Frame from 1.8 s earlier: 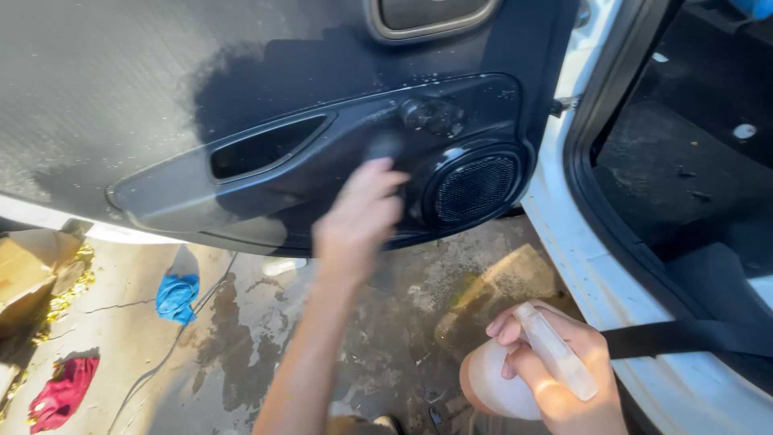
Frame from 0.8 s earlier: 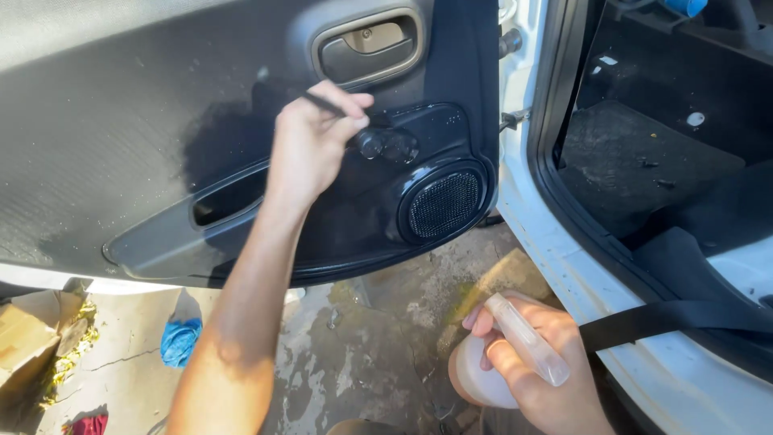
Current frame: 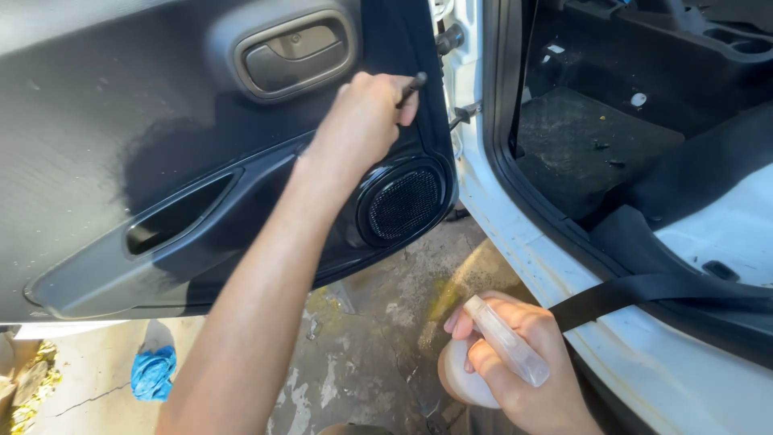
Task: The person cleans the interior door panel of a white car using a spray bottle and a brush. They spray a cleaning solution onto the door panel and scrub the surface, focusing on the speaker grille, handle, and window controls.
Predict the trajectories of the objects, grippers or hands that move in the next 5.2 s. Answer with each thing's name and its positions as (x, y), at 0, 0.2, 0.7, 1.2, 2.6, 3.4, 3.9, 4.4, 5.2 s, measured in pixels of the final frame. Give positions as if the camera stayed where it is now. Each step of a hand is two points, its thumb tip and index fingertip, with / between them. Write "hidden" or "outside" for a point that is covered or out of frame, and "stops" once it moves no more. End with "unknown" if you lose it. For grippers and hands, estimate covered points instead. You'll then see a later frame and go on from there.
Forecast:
black detailing brush: (399, 99) (353, 106) (401, 155) (397, 171) (310, 215) (339, 221) (339, 199) (333, 115) (344, 68)
translucent spray bottle with orange liquid: (486, 362) (499, 358) (503, 351) (503, 362) (403, 275) (423, 253) (453, 266) (470, 265) (468, 280)
left hand: (392, 115)/(406, 125) (347, 133)/(369, 135) (400, 140)/(404, 137) (400, 160)/(398, 163) (320, 226)/(320, 226) (353, 183)/(361, 206) (350, 163)/(355, 185) (327, 131)/(337, 122) (364, 109)/(342, 102)
right hand: (479, 359)/(459, 351) (498, 355)/(486, 363) (507, 346)/(496, 354) (507, 362)/(483, 349) (358, 230)/(362, 245) (384, 200)/(395, 223) (433, 207)/(430, 232) (465, 210)/(458, 231) (477, 229)/(455, 231)

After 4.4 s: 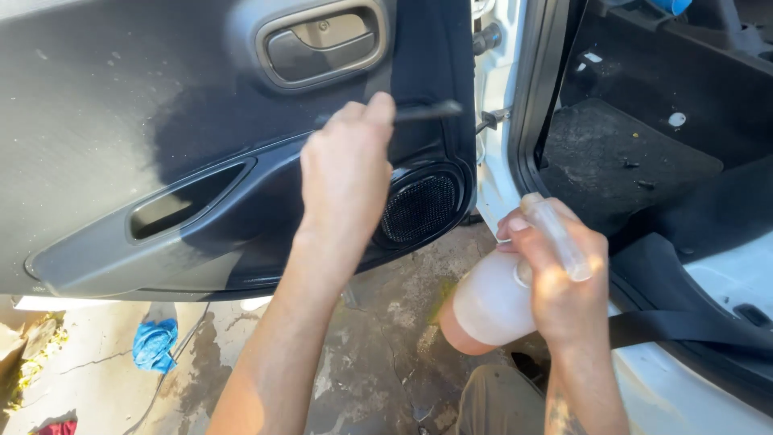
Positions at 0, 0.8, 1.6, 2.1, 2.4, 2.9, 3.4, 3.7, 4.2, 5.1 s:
black detailing brush: (377, 116) (394, 70) (346, 223) (300, 244) (354, 231) (283, 265) (221, 242) (73, 250) (191, 249) outside
translucent spray bottle with orange liquid: (505, 284) (500, 299) (494, 311) (494, 321) (486, 326) (465, 344) (420, 372) (422, 380) (388, 380) (130, 118)
left hand: (368, 131)/(380, 124) (408, 113)/(388, 104) (368, 206)/(356, 226) (332, 216)/(320, 243) (376, 228)/(367, 239) (306, 255)/(311, 262) (256, 229)/(244, 244) (171, 239)/(131, 246) (238, 219)/(234, 231) outside
right hand: (506, 227)/(494, 247) (516, 247)/(491, 247) (493, 261)/(477, 261) (499, 270)/(480, 270) (497, 275)/(478, 273) (469, 295)/(448, 295) (426, 333)/(413, 343) (403, 338)/(395, 322) (356, 341)/(365, 354) outside/(130, 63)

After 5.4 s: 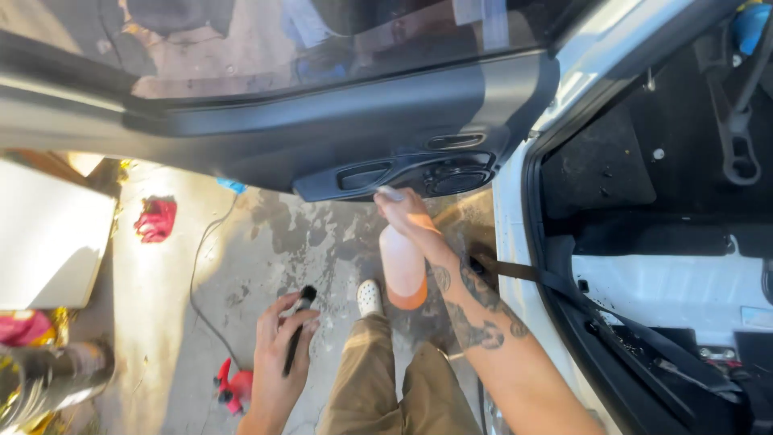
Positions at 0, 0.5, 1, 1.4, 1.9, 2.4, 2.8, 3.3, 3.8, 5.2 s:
black detailing brush: (297, 329) (287, 298) (291, 252) (322, 212) (347, 176) (334, 179) (348, 179) (343, 171) (325, 202) (348, 218)
translucent spray bottle with orange liquid: (401, 254) (409, 274) (408, 277) (412, 265) (401, 248) (396, 241) (396, 252) (397, 247) (402, 245) (439, 266)
left hand: (317, 328)/(317, 316) (299, 295)/(302, 290) (295, 261)/(300, 261) (327, 219)/(332, 229) (357, 176)/(353, 183) (344, 188)/(336, 191) (354, 181)/(354, 185) (358, 174)/(344, 183) (335, 210)/(327, 213) (357, 219)/(358, 227)
right hand: (378, 196)/(382, 217) (387, 216)/(396, 235) (381, 220)/(387, 237) (376, 205)/(396, 210) (371, 199)/(388, 200) (370, 198)/(382, 201) (374, 207)/(398, 208) (374, 205)/(392, 209) (381, 203)/(392, 208) (410, 235)/(415, 239)

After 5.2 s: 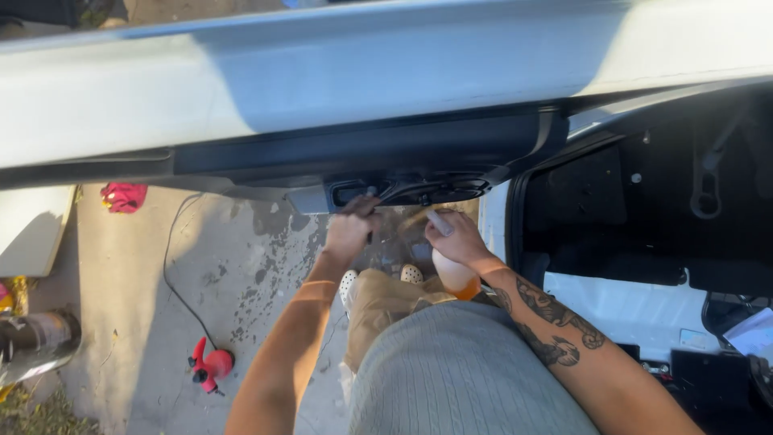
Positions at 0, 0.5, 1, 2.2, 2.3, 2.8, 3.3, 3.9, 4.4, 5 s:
black detailing brush: (368, 214) (384, 211) (350, 209) (361, 201) (356, 203) (334, 211) (319, 210) (339, 214) (330, 236) (332, 243)
translucent spray bottle with orange liquid: (453, 260) (451, 258) (452, 255) (450, 256) (451, 252) (443, 254) (444, 251) (446, 258) (429, 262) (430, 265)
left hand: (377, 215)/(378, 223) (391, 215)/(391, 215) (357, 219)/(355, 218) (370, 207)/(367, 218) (364, 207)/(360, 219) (360, 218)/(350, 223) (336, 210)/(332, 216) (349, 217)/(350, 225) (337, 227)/(347, 242) (344, 230)/(351, 247)
right hand: (427, 231)/(429, 234) (428, 229)/(427, 233) (426, 232)/(425, 236) (418, 232)/(426, 237) (418, 230)/(427, 234) (415, 231)/(421, 239) (417, 227)/(419, 238) (418, 239)/(423, 241) (396, 233)/(407, 243) (398, 240)/(409, 244)

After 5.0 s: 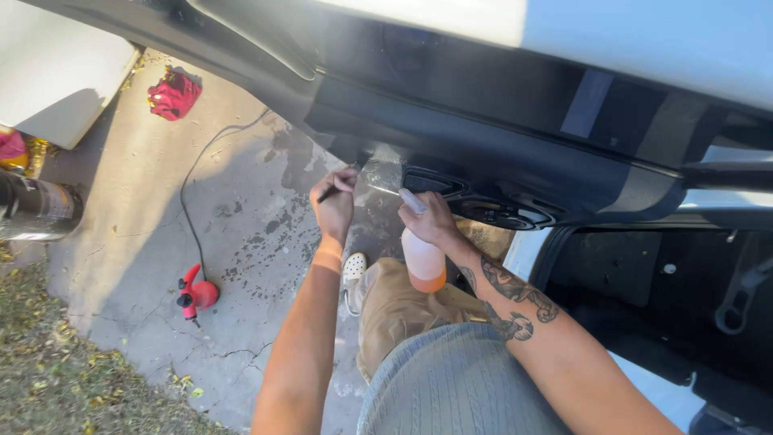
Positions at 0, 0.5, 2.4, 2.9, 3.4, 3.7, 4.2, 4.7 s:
black detailing brush: (339, 182) (352, 196) (381, 214) (336, 201) (354, 216) (338, 202) (304, 226) (282, 238)
translucent spray bottle with orange liquid: (422, 245) (420, 243) (429, 252) (418, 250) (406, 255) (415, 254) (395, 233) (386, 190)
left hand: (356, 176)/(356, 194) (368, 193)/(371, 202) (387, 225)/(386, 214) (338, 191)/(336, 199) (347, 205)/(348, 215) (334, 189)/(334, 200) (308, 214)/(307, 220) (294, 235)/(289, 235)
right hand: (402, 209)/(411, 218) (398, 206)/(407, 212) (427, 228)/(423, 233) (417, 234)/(412, 236) (404, 236)/(398, 240) (412, 232)/(403, 234) (409, 203)/(409, 200) (396, 169)/(402, 178)

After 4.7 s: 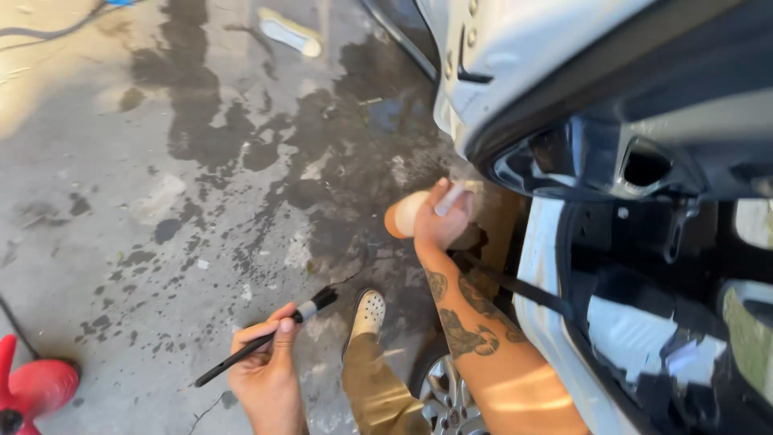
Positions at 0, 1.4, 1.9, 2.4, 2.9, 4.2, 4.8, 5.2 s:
black detailing brush: (267, 336) (235, 361) outside hidden hidden hidden hidden hidden
translucent spray bottle with orange liquid: (420, 210) (507, 178) (638, 206) hidden hidden hidden hidden hidden
left hand: (290, 324)/(280, 326) (270, 344)/(252, 346) (290, 412)/(260, 410) unknown
right hand: (444, 180)/(445, 190) (552, 101)/(533, 132) (734, 71)/(682, 112) unknown

